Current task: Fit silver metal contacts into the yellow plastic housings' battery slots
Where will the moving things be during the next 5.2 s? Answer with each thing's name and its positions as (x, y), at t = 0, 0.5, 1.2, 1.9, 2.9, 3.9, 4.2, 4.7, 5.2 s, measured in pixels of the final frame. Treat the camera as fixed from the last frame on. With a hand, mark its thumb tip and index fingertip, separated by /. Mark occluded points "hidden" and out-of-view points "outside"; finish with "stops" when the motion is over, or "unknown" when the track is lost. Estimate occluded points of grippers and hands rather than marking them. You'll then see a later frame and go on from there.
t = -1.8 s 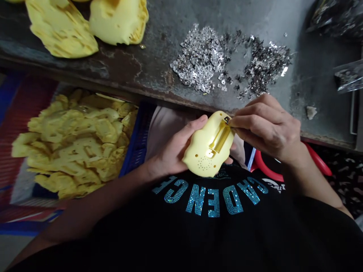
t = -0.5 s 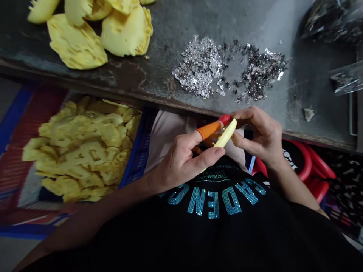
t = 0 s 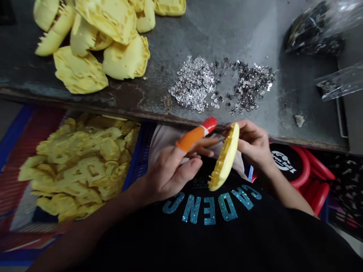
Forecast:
yellow plastic housing: (225, 156) (161, 124) (194, 146) (208, 152) (207, 150) (212, 151) (212, 148) (199, 136) (188, 134)
silver metal contact: hidden hidden (204, 132) (216, 142) (213, 138) hidden hidden hidden hidden
left hand: (201, 162)/(213, 139) (161, 141)/(167, 108) (181, 138)/(202, 127) (195, 140)/(216, 136) (197, 140)/(217, 134) (209, 158)/(211, 142) (210, 157)/(208, 148) (193, 139)/(200, 119) (174, 132)/(194, 123)
right hand: (223, 144)/(225, 133) (216, 109)/(214, 109) (203, 133)/(209, 137) (219, 140)/(223, 144) (217, 138)/(214, 136) (218, 147)/(217, 130) (219, 145)/(222, 125) (230, 104)/(232, 104) (224, 119)/(226, 122)

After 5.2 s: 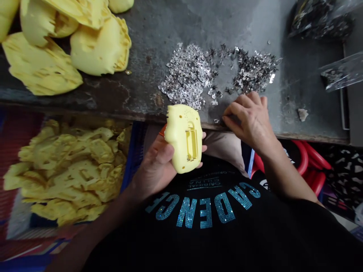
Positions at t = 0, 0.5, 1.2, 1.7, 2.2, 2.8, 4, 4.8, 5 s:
yellow plastic housing: (184, 138) (183, 139) (194, 147) (199, 156) (200, 156) (208, 157) hidden hidden hidden
yellow plastic housing: (81, 9) (81, 9) (81, 9) (81, 9) (81, 9) (81, 9) outside (188, 159) (185, 155)
silver metal contact: (217, 121) (214, 126) (209, 137) (206, 143) hidden hidden hidden hidden hidden
left hand: (168, 139)/(190, 124) (165, 140)/(191, 127) (169, 137)/(204, 137) (180, 145)/(212, 145) (179, 145)/(212, 143) (208, 182)/(203, 142) (125, 137)/(132, 118) (179, 137)/(202, 139) (169, 129)/(198, 134)
right hand: (223, 116)/(226, 119) (214, 120)/(216, 121) (212, 141)/(211, 138) (212, 152)/(206, 148) (222, 146)/(211, 148) (209, 160)/(206, 127) (120, 20)/(154, 39) (242, 109)/(242, 108) (235, 109)/(235, 110)

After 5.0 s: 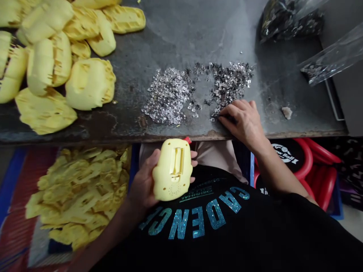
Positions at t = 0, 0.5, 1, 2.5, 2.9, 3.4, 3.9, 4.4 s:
yellow plastic housing: (172, 169) (171, 166) (178, 158) (186, 185) (190, 182) (186, 185) (182, 190) (185, 199)
silver metal contact: hidden hidden hidden (202, 155) (198, 157) (198, 157) (201, 147) (200, 169)
left hand: (153, 147)/(183, 147) (162, 144)/(188, 150) (170, 133)/(194, 139) (186, 149)/(220, 162) (188, 147)/(220, 152) (183, 150)/(216, 151) (174, 157)/(209, 156) (178, 167)/(210, 150)
right hand: (219, 118)/(220, 118) (233, 115)/(229, 109) (240, 113)/(237, 113) (209, 162)/(202, 162) (210, 160)/(194, 159) (212, 157)/(197, 162) (210, 159)/(199, 154) (198, 180)/(197, 157)

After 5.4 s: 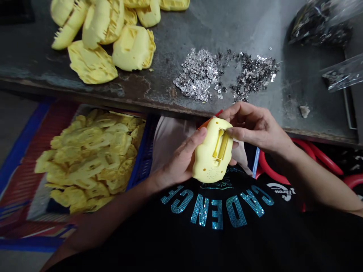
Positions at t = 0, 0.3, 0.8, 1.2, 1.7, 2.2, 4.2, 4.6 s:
yellow plastic housing: (213, 150) (215, 153) (213, 151) (215, 153) (225, 147) (232, 148) (193, 117) (190, 120)
left hand: (211, 126)/(229, 123) (215, 129)/(229, 124) (211, 127)/(230, 128) (216, 137)/(220, 120) (225, 165)/(227, 134) (233, 160)/(243, 129) (189, 127)/(191, 105) (183, 123)/(192, 111)
right hand: (224, 136)/(222, 124) (220, 137)/(221, 127) (223, 136)/(218, 127) (225, 137)/(217, 129) (232, 139)/(231, 130) (239, 144)/(242, 128) unknown

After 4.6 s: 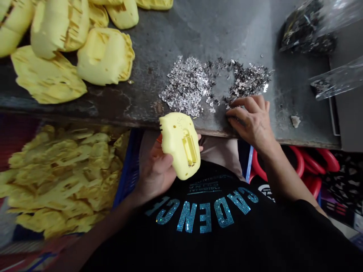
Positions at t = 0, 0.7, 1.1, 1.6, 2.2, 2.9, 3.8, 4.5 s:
yellow plastic housing: (180, 144) (199, 160) (204, 168) (204, 167) (205, 166) (207, 156) (174, 145) (177, 150)
left hand: (173, 151)/(183, 131) (189, 155)/(211, 146) (196, 160)/(217, 151) (195, 158)/(217, 149) (194, 162)/(213, 147) (209, 173)/(208, 155) (166, 150)/(176, 129) (169, 155)/(179, 134)
right hand: (229, 116)/(226, 116) (216, 155)/(212, 156) (215, 163)/(211, 161) (217, 161)/(210, 159) (215, 161)/(212, 146) (210, 154)/(209, 133) (215, 121)/(216, 125) (221, 128)/(222, 131)

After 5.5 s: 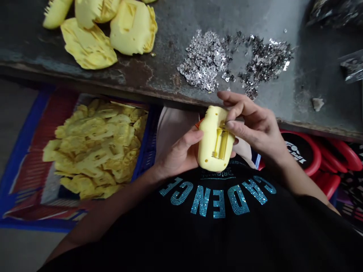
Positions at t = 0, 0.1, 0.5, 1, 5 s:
yellow plastic housing: (216, 138) (219, 142) (233, 151) (233, 148) outside
silver metal contact: (225, 125) (226, 127) (231, 131) hidden hidden
left hand: (209, 127)/(225, 112) (211, 130)/(226, 114) (215, 136)/(232, 124) (220, 136)/(224, 117) (239, 132)/(238, 125)
right hand: (226, 126)/(227, 126) (225, 128)/(227, 129) (232, 132)/(232, 133) (230, 135)/(233, 136) (245, 127)/(244, 116)

